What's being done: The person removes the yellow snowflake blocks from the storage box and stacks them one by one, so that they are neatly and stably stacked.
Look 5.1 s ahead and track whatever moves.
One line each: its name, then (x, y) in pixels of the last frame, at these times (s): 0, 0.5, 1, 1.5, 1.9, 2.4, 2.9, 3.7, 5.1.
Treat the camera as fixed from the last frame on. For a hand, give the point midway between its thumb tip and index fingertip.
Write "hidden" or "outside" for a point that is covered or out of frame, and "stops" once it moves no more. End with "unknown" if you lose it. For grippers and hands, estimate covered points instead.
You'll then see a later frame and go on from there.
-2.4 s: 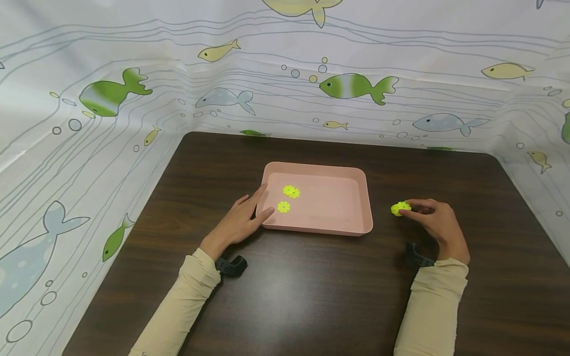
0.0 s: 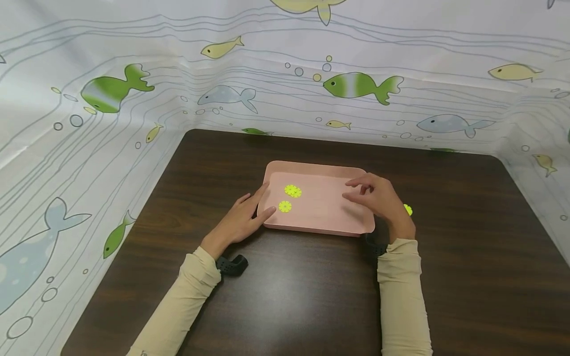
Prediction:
yellow snowflake block: (285, 207) (285, 207) (285, 207) (283, 207) (282, 208) (283, 208) (292, 202) (319, 193) (397, 194)
right hand: (344, 192) (303, 200) (278, 209) (279, 210) (278, 210) (278, 212) (287, 205) (314, 197) (397, 196)

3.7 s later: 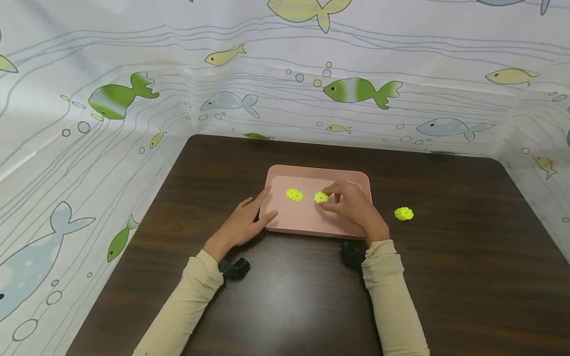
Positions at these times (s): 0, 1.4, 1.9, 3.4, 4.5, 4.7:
yellow snowflake block: (321, 197) (398, 196) (412, 206) (407, 211) stops
right hand: (316, 201) (398, 199) (413, 210) (407, 214) (408, 209) (404, 205)

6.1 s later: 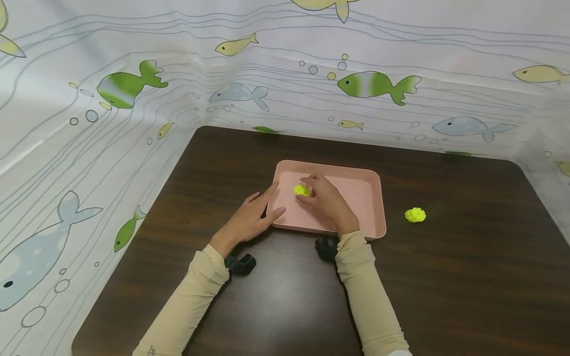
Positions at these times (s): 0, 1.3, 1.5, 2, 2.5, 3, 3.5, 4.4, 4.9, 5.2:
yellow snowflake block: (299, 189) (299, 189) (300, 188) (311, 184) (338, 183) (381, 189) (420, 198) (420, 211) stops
right hand: (295, 190) (293, 193) (293, 193) (306, 190) (333, 186) (379, 193) (418, 201) (421, 213) stops

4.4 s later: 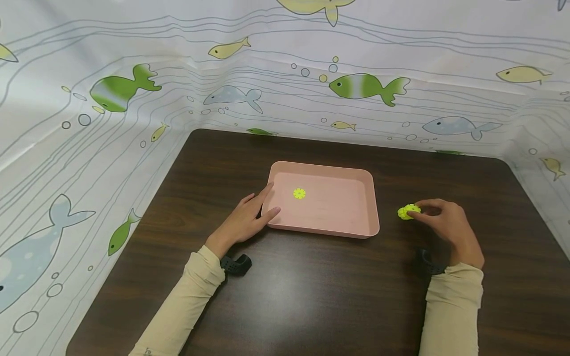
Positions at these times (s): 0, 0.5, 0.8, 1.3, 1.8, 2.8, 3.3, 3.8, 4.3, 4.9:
yellow snowflake block: (299, 194) (299, 194) (299, 194) (299, 194) (299, 194) (299, 194) (299, 192) (299, 191) (298, 193) (312, 189)
right hand: (413, 211) (412, 211) (411, 211) (412, 212) (409, 201) (316, 187) (296, 193) (295, 195) (294, 197) (308, 194)

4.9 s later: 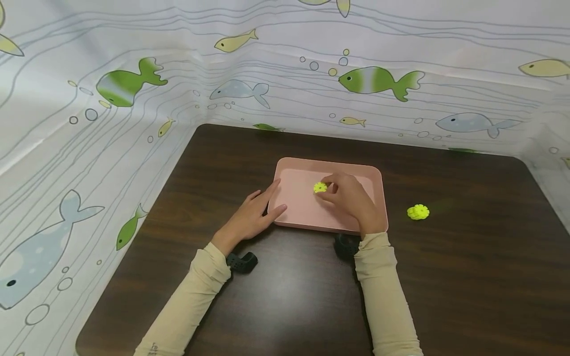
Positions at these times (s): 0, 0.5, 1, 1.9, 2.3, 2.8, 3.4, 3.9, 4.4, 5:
yellow snowflake block: (320, 187) (362, 180) (402, 185) (426, 205) (424, 207) (423, 207) stops
right hand: (315, 192) (359, 184) (400, 187) (426, 207) (425, 210) (424, 211) (423, 211) (422, 209) (418, 211) (413, 211)

